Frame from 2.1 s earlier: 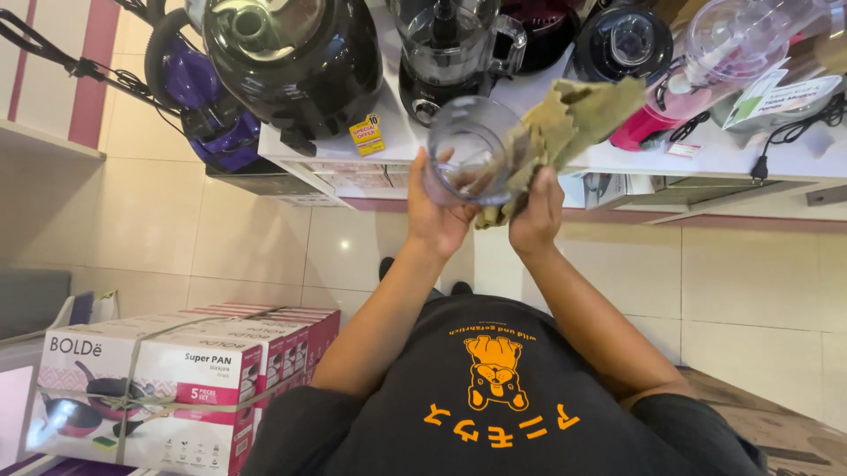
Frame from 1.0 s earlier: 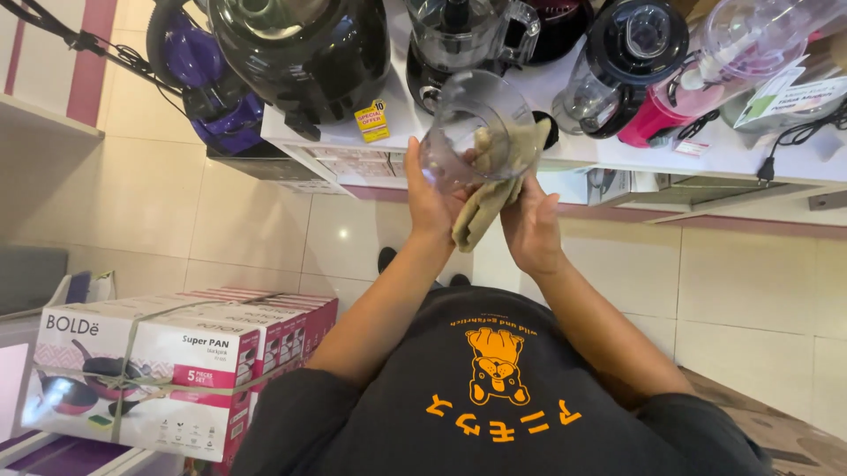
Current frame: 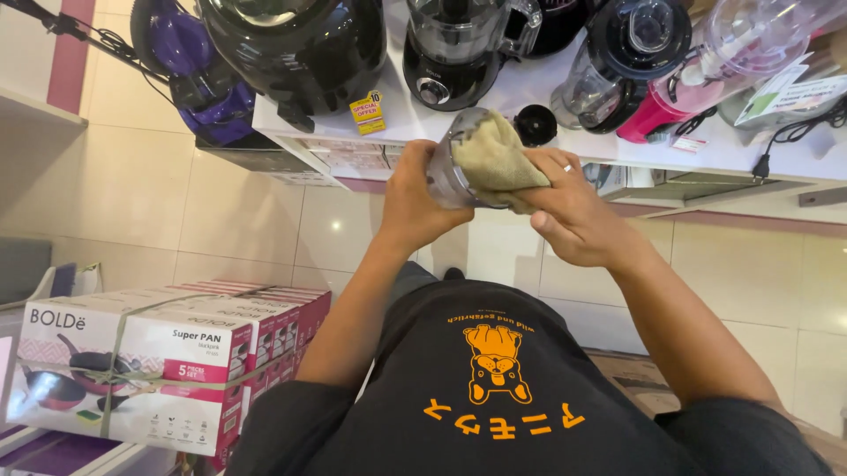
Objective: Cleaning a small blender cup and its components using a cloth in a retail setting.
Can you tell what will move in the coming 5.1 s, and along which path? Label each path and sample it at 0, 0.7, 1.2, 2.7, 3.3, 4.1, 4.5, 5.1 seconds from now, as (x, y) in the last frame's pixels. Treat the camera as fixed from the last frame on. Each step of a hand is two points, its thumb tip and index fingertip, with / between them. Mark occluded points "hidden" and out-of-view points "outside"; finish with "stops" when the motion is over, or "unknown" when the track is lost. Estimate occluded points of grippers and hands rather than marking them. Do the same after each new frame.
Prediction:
clear plastic blender cup: (457, 165) (457, 161) (466, 170) (408, 145) (422, 130) (416, 115) (409, 109) (409, 109)
olive cleaning cloth: (498, 159) (509, 178) (503, 175) (536, 167) (544, 138) (570, 137) (564, 127) (508, 94)
black round blade base: (535, 126) (535, 126) (535, 126) (535, 126) (535, 126) (535, 120) (551, 103) (446, 87)
left hand: (471, 205)/(436, 151) (458, 200)/(436, 153) (470, 200)/(450, 158) (395, 121)/(419, 159) (404, 115)/(420, 131) (382, 100)/(405, 132) (405, 122)/(416, 159) (435, 80)/(469, 52)
right hand: (532, 219)/(512, 203) (567, 175)/(508, 195) (581, 131)/(486, 144) (555, 143)/(551, 149) (546, 141)/(554, 114) (543, 139)/(539, 141) (555, 132)/(552, 128) (494, 116)/(498, 86)

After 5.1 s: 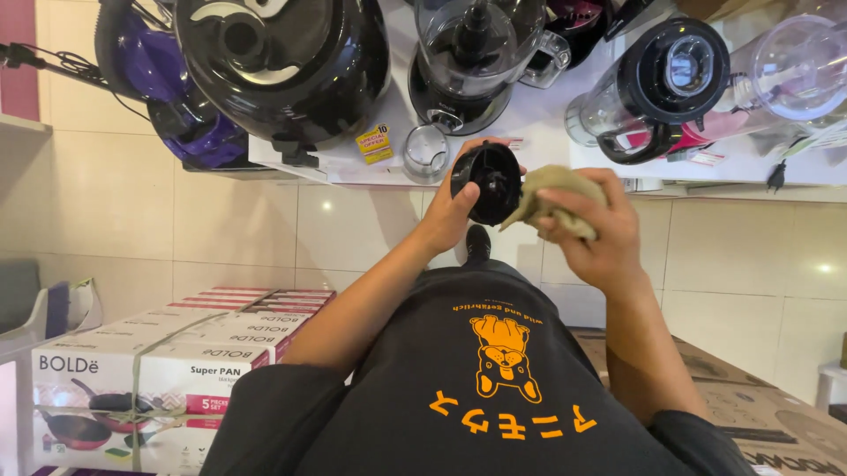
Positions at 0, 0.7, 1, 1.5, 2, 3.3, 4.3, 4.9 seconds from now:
olive cleaning cloth: (556, 198) (550, 186) (495, 162) (486, 182) (463, 214) (462, 194) (495, 164) (520, 188)
black round blade base: (486, 182) (450, 179) (449, 183) (437, 175) (432, 146) (433, 137) (449, 169) (477, 175)
left hand: (480, 189)/(507, 142) (440, 172)/(454, 126) (445, 171)/(460, 129) (453, 175)/(458, 125) (412, 137)/(421, 98) (436, 145)/(437, 104) (485, 192)/(446, 112) (485, 212)/(494, 131)
right hand: (539, 218)/(545, 190) (605, 160)/(580, 143) (495, 185)/(491, 160) (491, 212)/(467, 178) (472, 208)/(455, 187) (462, 211)/(439, 201) (481, 206)/(484, 199) (506, 183)/(505, 167)

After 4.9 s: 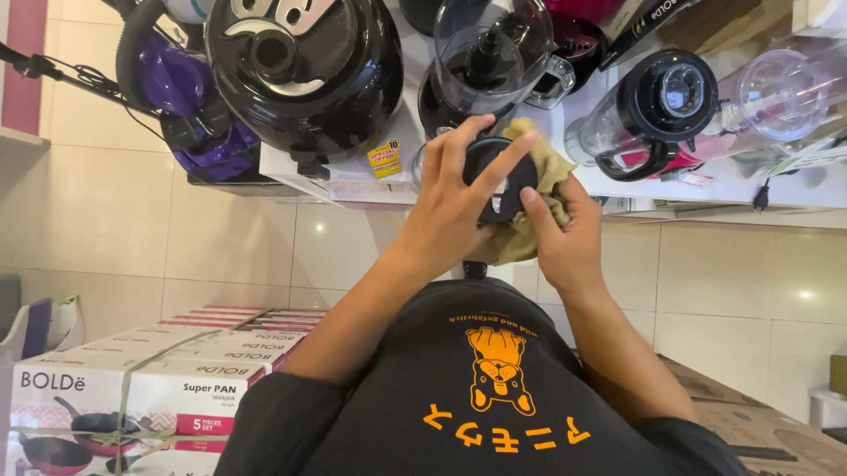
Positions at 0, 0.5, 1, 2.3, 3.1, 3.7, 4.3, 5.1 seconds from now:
olive cleaning cloth: (540, 192) (553, 185) (524, 190) (513, 176) (550, 184) (511, 172) (513, 164) (558, 178)
black round blade base: (499, 180) (501, 188) (479, 190) (470, 157) (467, 152) (485, 197) (490, 196) (493, 210)
left hand: (503, 217)/(522, 135) (511, 196)/(500, 159) (503, 190)/(488, 157) (482, 149)/(474, 151) (471, 153)/(453, 140) (508, 205)/(493, 153) (506, 200)/(496, 155) (500, 240)/(508, 182)
right hand: (527, 187)/(525, 172) (548, 193)/(543, 206) (521, 218)/(540, 223) (491, 202)/(512, 207) (610, 166)/(578, 154) (519, 208)/(545, 210) (525, 206)/(552, 212) (608, 215)/(562, 183)

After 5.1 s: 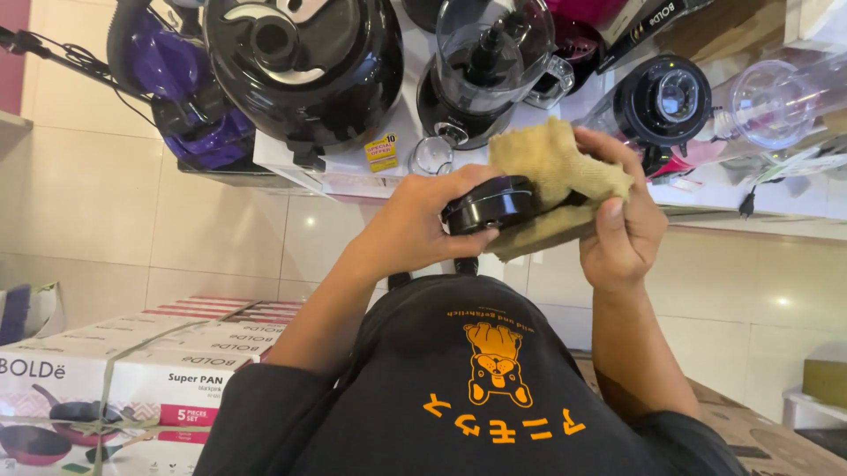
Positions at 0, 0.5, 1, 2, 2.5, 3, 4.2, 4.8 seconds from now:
olive cleaning cloth: (556, 175) (533, 198) (504, 212) (539, 217) (528, 222) (563, 218) (616, 228) (533, 202)
black round blade base: (490, 205) (478, 210) (469, 228) (491, 218) (484, 226) (514, 223) (531, 215) (508, 220)
left hand: (496, 235)/(506, 177) (485, 236)/(494, 183) (495, 253)/(496, 216) (519, 238)/(524, 195) (515, 237)/(524, 193) (520, 239)/(531, 190) (494, 267)/(515, 151) (499, 275)/(502, 157)
right hand: (604, 213)/(559, 180) (557, 235)/(537, 219) (507, 253)/(517, 238) (544, 229)/(552, 233) (533, 234)/(533, 235) (566, 232)/(547, 216) (667, 218)/(650, 174) (546, 223)/(538, 207)

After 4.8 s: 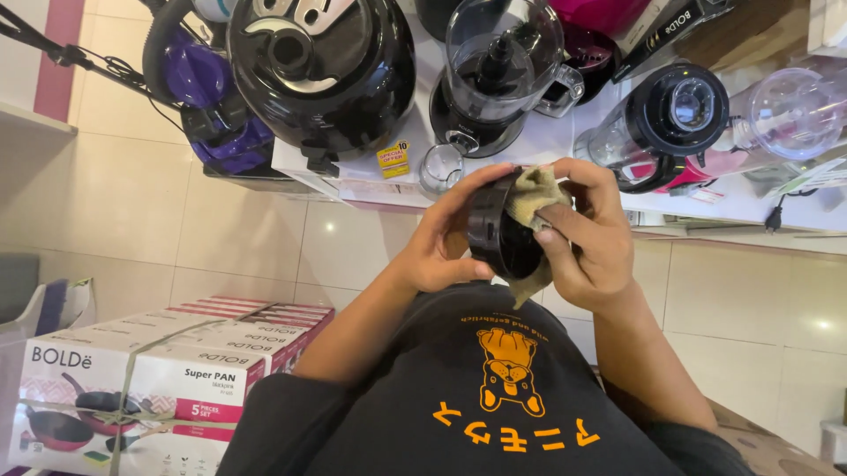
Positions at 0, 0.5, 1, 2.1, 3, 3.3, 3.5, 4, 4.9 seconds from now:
clear plastic blender cup: (441, 169) (441, 169) (441, 169) (441, 169) (441, 169) (441, 169) (444, 163) (431, 173) (390, 188)
olive cleaning cloth: (535, 209) (589, 176) (566, 152) (559, 149) stops
black round blade base: (503, 225) (495, 207) (486, 217) (459, 167) (423, 183) (456, 176) (466, 172) (486, 171) (411, 190)
left hand: (493, 279)/(498, 163) (491, 209)/(486, 182) (478, 211)/(472, 210) (417, 169)/(442, 169) (394, 173)/(408, 185) (431, 187)/(413, 148) (452, 189)/(434, 132) (424, 173)/(406, 133) (336, 159)/(355, 138)
right hand: (541, 228)/(535, 213) (636, 147)/(623, 151) (585, 129)/(586, 127) (474, 166)/(461, 131) (402, 210)/(434, 151) (431, 199)/(473, 146) (439, 197)/(480, 144) (467, 204)/(508, 139) (390, 234)/(438, 144)

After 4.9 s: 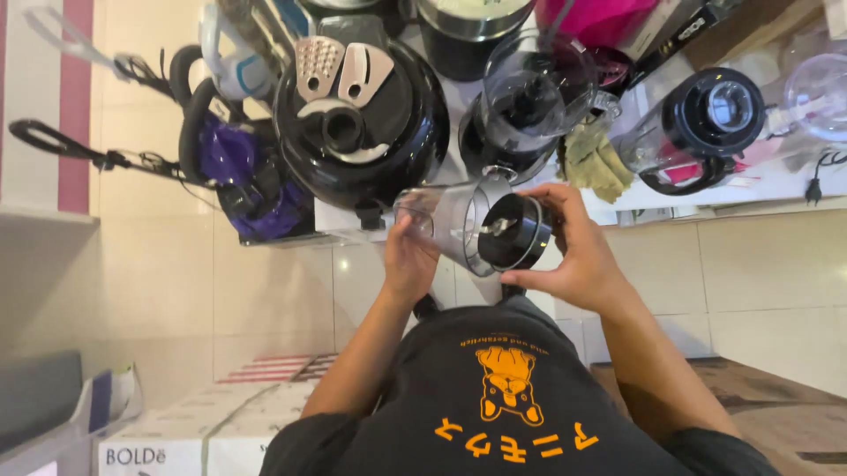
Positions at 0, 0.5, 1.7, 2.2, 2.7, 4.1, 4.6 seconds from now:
clear plastic blender cup: (450, 222) (480, 246) (600, 327) (599, 326) (603, 318) (672, 374) (669, 393)
black round blade base: (513, 231) (548, 273) (753, 416) (745, 409) (718, 382) (731, 401) (721, 414)
left hand: (407, 208)/(420, 184) (448, 236)/(480, 215) (627, 348)/(655, 310) (614, 355)/(634, 313) (598, 344)/(601, 301) (714, 441)/(676, 354) (711, 475)/(687, 384)
right hand: (500, 277)/(532, 184) (521, 312)/(573, 226) (726, 471)/(775, 372) (726, 433)/(741, 394) (699, 391)/(708, 367) (726, 431)/(740, 400) (730, 465)/(742, 416)

